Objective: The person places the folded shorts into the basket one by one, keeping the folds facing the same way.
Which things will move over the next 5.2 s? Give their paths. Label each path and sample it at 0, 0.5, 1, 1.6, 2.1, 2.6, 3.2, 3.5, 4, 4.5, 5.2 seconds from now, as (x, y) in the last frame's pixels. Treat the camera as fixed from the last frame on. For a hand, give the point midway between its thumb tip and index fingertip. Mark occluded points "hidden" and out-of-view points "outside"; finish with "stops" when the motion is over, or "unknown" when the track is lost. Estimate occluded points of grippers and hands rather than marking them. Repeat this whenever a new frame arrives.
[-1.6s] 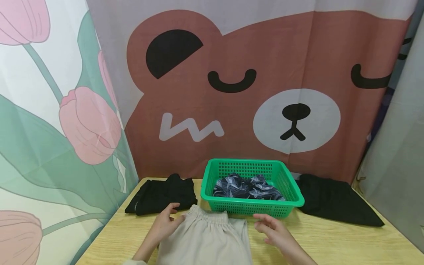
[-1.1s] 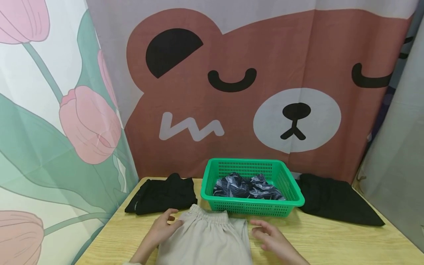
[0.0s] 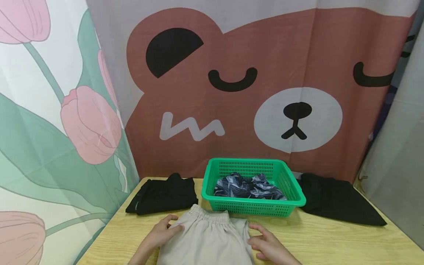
beige folded shorts: (207, 241) (207, 241) (206, 241) (207, 242) (207, 242) (207, 241) (207, 240) (207, 240) (208, 240) (213, 238) (219, 230)
left hand: (182, 224) (184, 223) (186, 225) (190, 226) (190, 228) (190, 230) (188, 229) (188, 230) (187, 229) (191, 225) (196, 216)
right hand: (251, 233) (245, 233) (242, 235) (236, 240) (237, 242) (237, 242) (237, 242) (238, 240) (238, 238) (244, 236) (251, 226)

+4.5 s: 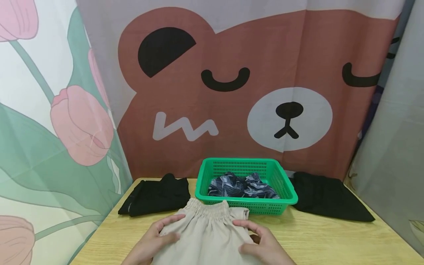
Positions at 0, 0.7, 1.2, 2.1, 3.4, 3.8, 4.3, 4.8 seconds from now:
beige folded shorts: (207, 238) (213, 229) (220, 221) (228, 215) (237, 202) (238, 199) (238, 196) (237, 192)
left hand: (185, 226) (189, 216) (196, 208) (205, 199) (213, 187) (215, 184) (214, 181) (214, 178)
right hand: (237, 235) (244, 225) (250, 216) (257, 207) (265, 196) (265, 191) (264, 189) (263, 185)

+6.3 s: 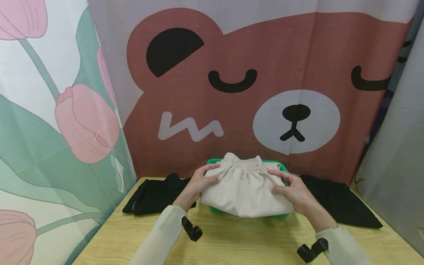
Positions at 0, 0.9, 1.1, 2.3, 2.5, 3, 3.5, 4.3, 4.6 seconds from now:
beige folded shorts: (246, 186) (248, 180) (248, 178) (247, 173) (247, 175) (247, 179) (247, 182) (247, 185) (246, 185)
left hand: (222, 173) (225, 167) (225, 166) (225, 164) (226, 166) (226, 171) (227, 174) (227, 178) (228, 179)
right hand: (270, 180) (272, 174) (272, 172) (269, 165) (270, 167) (269, 174) (269, 178) (270, 182) (270, 183)

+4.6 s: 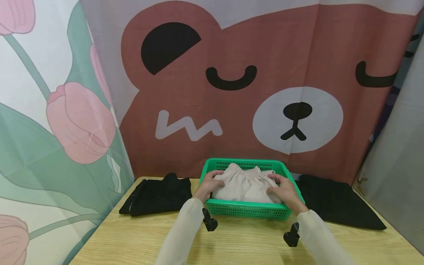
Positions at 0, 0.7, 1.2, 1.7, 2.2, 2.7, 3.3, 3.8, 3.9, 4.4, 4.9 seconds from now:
left hand: (227, 179) (226, 182) (226, 180) (226, 181) (225, 179) (224, 175) (222, 171) (212, 167) (211, 167) (200, 169) (186, 175)
right hand: (270, 184) (269, 185) (271, 185) (272, 186) (272, 181) (269, 176) (263, 172) (256, 169) (254, 168) (242, 169) (232, 171)

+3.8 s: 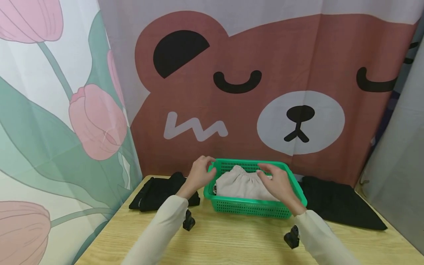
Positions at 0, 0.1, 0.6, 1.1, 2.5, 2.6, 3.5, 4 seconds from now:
left hand: (218, 165) (217, 166) (206, 167) (193, 172) (175, 194) (175, 195) (175, 199) (176, 200)
right hand: (260, 168) (258, 167) (247, 168) (237, 170) (212, 180) (211, 180) (209, 186) (207, 189)

